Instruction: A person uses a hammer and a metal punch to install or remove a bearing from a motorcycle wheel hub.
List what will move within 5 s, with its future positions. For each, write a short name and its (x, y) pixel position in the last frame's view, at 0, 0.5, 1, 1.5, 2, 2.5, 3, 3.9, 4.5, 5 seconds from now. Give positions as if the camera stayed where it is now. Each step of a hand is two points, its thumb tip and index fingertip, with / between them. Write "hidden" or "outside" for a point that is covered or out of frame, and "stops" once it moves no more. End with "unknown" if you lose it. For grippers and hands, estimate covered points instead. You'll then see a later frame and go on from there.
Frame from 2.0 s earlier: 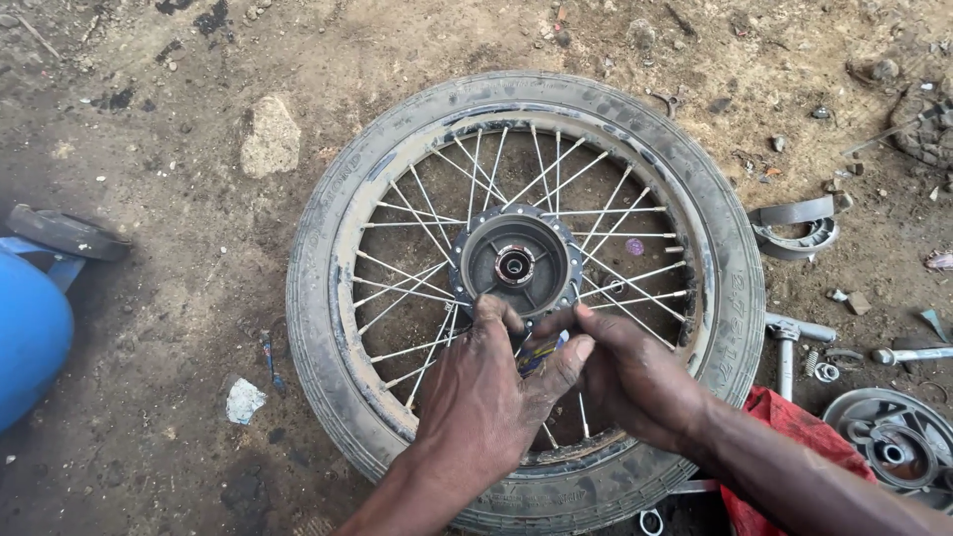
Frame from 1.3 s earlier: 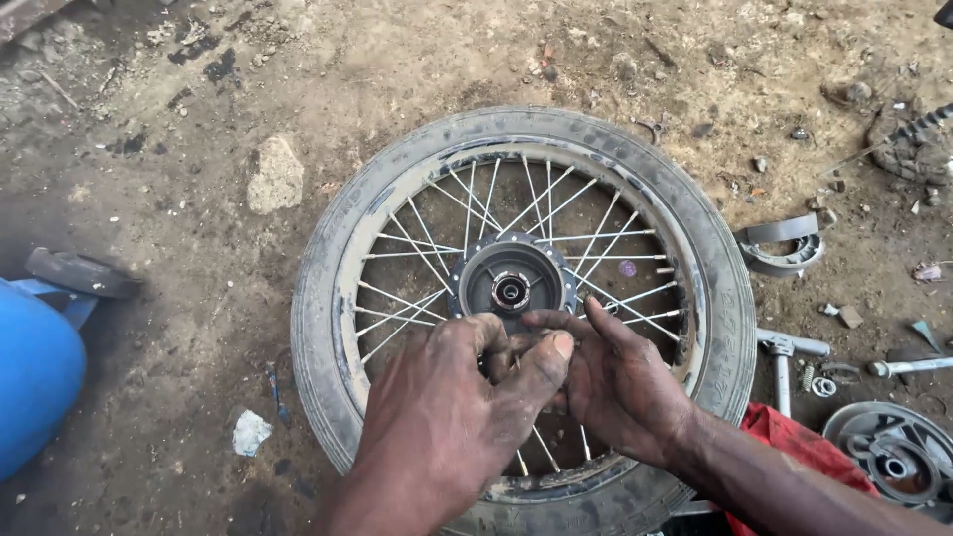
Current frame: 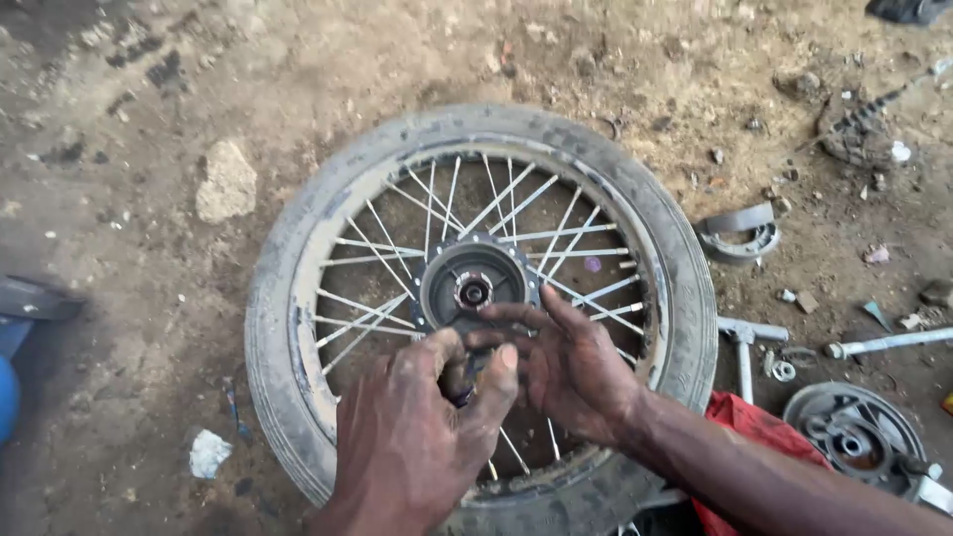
small blue and yellow bearing box: (463, 396) (359, 447) (256, 499) (298, 521) stops
round steel wheel bearing: hidden (497, 399) (512, 351) (479, 311) (474, 325) (483, 333) (497, 351) (474, 233) (483, 308) (476, 305)
clear plastic wrapper: hidden (497, 399) (512, 349) (476, 305) (474, 321) (483, 332) (497, 350) (478, 235) (482, 301) (475, 297)
left hand: (510, 351)/(493, 364) (478, 348)/(442, 391) (289, 381)/(221, 375) (471, 317)/(466, 314) (481, 316)/(472, 335) (500, 335)/(484, 338) (514, 363)/(493, 358) (448, 225)/(451, 235) (491, 315)/(486, 305) (471, 313)/(459, 299)
right hand: (543, 284)/(481, 313) (506, 383)/(484, 365) (521, 333)/(517, 332) (494, 309)/(491, 298) (495, 309)/(485, 305) (491, 318)/(504, 327) (502, 330)/(506, 340) (507, 228)/(506, 227) (493, 282)/(505, 282) (490, 278)/(487, 298)

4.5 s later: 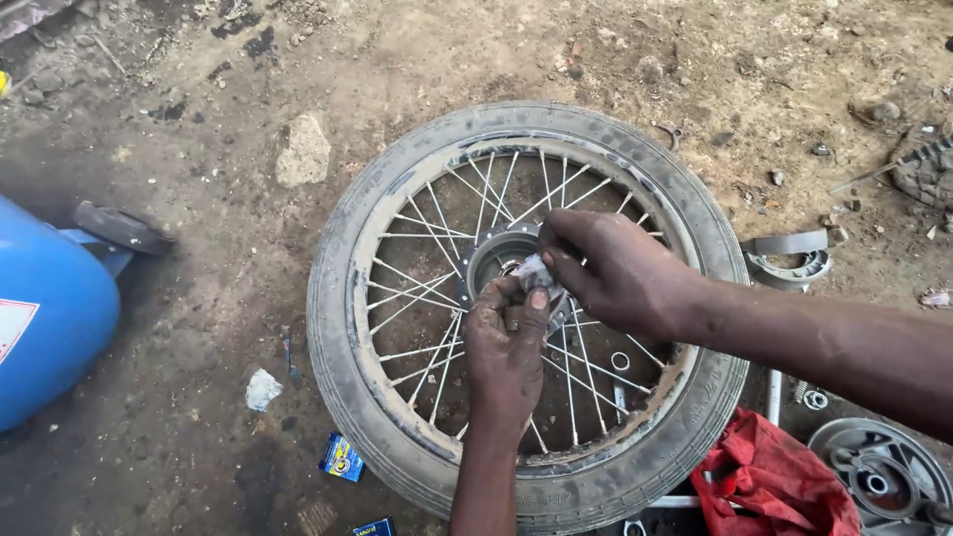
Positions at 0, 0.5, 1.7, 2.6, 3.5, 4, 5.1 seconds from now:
round steel wheel bearing: (536, 283) (531, 279) (519, 285) (531, 292) (542, 310) (538, 292) (503, 298)
clear plastic wrapper: (536, 277) (531, 272) (520, 281) (533, 286) (545, 309) (538, 285) (502, 290)
short metal sleeve punch: hidden hidden hidden hidden hidden (527, 326) (501, 331)
left hand: (542, 290)/(538, 282) (527, 284)/(515, 272) (470, 272)/(522, 294) (517, 286)/(525, 281) (533, 292)/(543, 297) (516, 290)/(529, 283) (489, 295)/(500, 288)
right hand: (549, 260)/(559, 262) (546, 256)/(540, 275) (540, 298)/(543, 306) (538, 285)/(540, 284) (552, 292)/(536, 300) (559, 260)/(550, 261) (801, 382)/(781, 398)

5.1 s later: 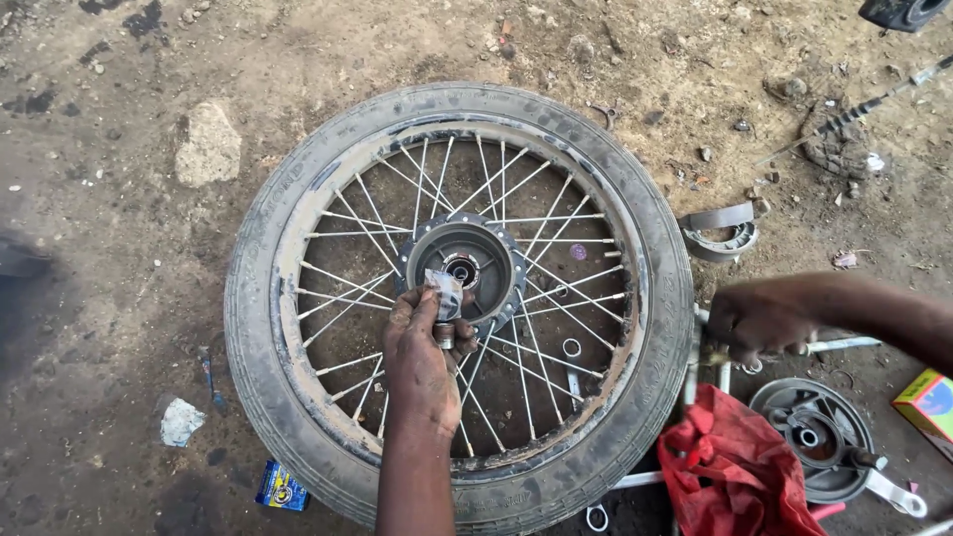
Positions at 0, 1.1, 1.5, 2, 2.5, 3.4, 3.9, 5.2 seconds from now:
round steel wheel bearing: (444, 301) (491, 301) (484, 304) (486, 316) (490, 310) (467, 307) (445, 301) (504, 273)
clear plastic wrapper: (442, 292) (495, 294) (490, 296) (492, 308) (499, 304) (473, 303) (454, 294) (366, 340)
small brass-colored pointed tool: (716, 356) (514, 272) (518, 272) (514, 293) (517, 281) (519, 265) hidden (556, 293)
left hand: (429, 298)/(439, 291) (508, 301)/(493, 289) (490, 305)/(489, 294) (491, 311)/(491, 292) (495, 318)/(487, 294) (450, 300)/(457, 293) (434, 298)/(426, 293) (353, 357)/(357, 324)
right hand: (737, 356)/(720, 373) (514, 303)/(502, 257) (514, 288)/(519, 273) (520, 300)/(521, 296) (521, 285)/(530, 281) (460, 287)/(480, 309) (579, 208)/(582, 225) (526, 282)/(527, 272)

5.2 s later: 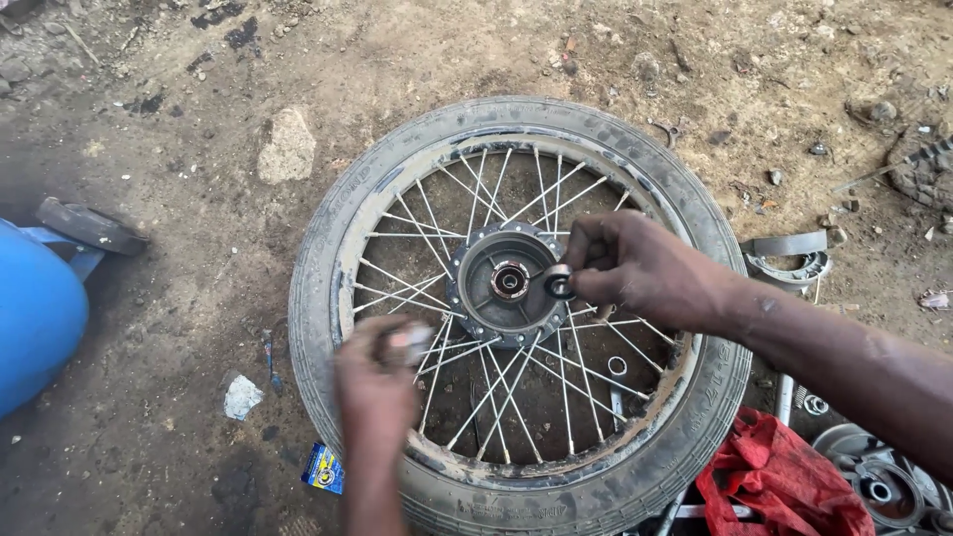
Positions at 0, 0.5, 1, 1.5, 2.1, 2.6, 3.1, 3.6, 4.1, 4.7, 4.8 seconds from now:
round steel wheel bearing: (558, 284) (528, 265) (509, 276) stops
clear plastic wrapper: (414, 339) (223, 451) stops
T-shaped metal hammer: (785, 392) (785, 392) (785, 392) (785, 392) (785, 392) (785, 392) (785, 392) (785, 392) (792, 380) (743, 230) (622, 269)
small brass-colored pointed tool: (605, 310) (811, 311) stops
left hand: (405, 354)/(410, 323) (263, 347)/(247, 342) (496, 301)/(489, 283) (502, 300)/(495, 284) (500, 297)/(495, 283) (499, 300)/(490, 284) (496, 300)/(485, 277) (488, 306)/(478, 270) (460, 334)/(472, 272) (459, 317)/(453, 282) (458, 320)/(455, 283)
right hand: (581, 295)/(583, 286) (538, 284)/(544, 272) (516, 299)/(507, 275) (515, 284)/(510, 282) (514, 283)/(500, 272) (526, 298)/(510, 277) (605, 275)/(595, 262) (768, 384)/(818, 396) (757, 392)/(790, 413) (733, 269)/(728, 235) (646, 309)/(641, 247)

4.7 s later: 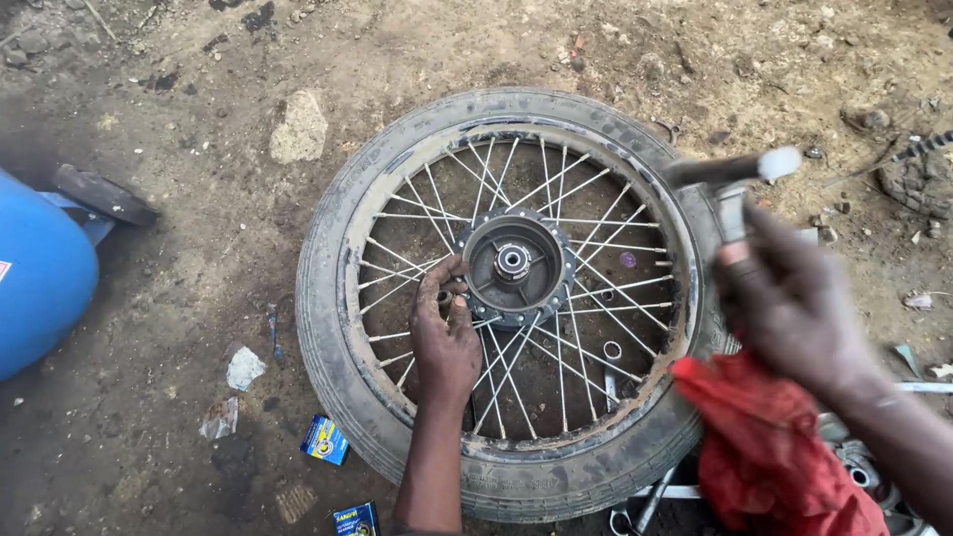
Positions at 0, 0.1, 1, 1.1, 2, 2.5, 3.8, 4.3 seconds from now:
T-shaped metal hammer: (728, 182) (620, 223) (501, 240) (505, 202) (529, 203) (531, 214) (593, 56) (576, 73)
red cloth rag: (767, 447) (746, 451) (692, 443) (698, 432) (703, 439) (696, 426) (654, 380) (660, 387)
left hand: (460, 293)/(456, 260) (459, 296)/(458, 262) (448, 291)/(450, 265) (450, 294)/(455, 263) (455, 311)/(458, 268) (457, 307)/(461, 267) (474, 302)/(435, 273) (476, 301)/(440, 276)
right hand: (723, 254)/(720, 223) (640, 290)/(638, 233) (557, 297)/(526, 271) (557, 265)/(539, 225) (599, 246)/(581, 204) (595, 239)/(585, 203) (639, 154)/(610, 77) (643, 163)/(609, 139)

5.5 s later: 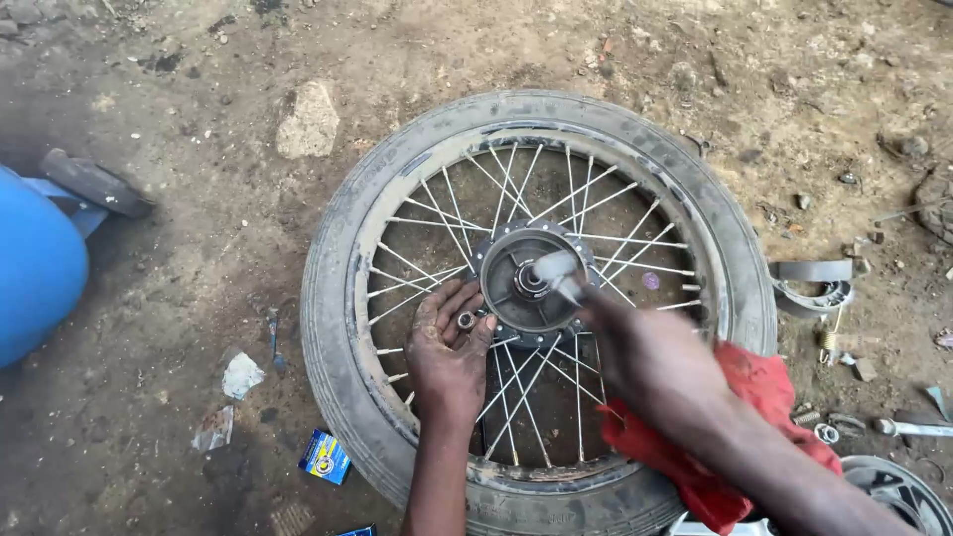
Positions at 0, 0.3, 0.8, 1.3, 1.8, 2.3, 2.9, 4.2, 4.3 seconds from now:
T-shaped metal hammer: (557, 274) (650, 155) (593, 260) (602, 216) (667, 114) (562, 235) (586, 231) (668, 159) (632, 243)
red cloth rag: (712, 439) (709, 448) (715, 457) (693, 448) (688, 412) (674, 431) (689, 433) (660, 430) (665, 440)
short metal sleeve punch: (466, 320) (472, 321) (510, 278) (530, 268) (527, 266) (529, 263) (534, 269) stops
left hand: (497, 319)/(458, 285) (502, 324)/(464, 289) (535, 283)/(508, 261) (544, 285)/(527, 263) (542, 280)/(525, 268) (538, 279)/(520, 261) (543, 278)/(532, 262) (538, 297)/(526, 275) (536, 290)/(526, 271)
right hand: (592, 324)/(576, 298) (671, 234)/(640, 186) (621, 307)/(598, 282) (632, 289)/(610, 238) (692, 213)/(654, 211) (587, 292)/(567, 251) (619, 283)/(600, 259) (688, 249)/(649, 196) (644, 311)/(644, 350)

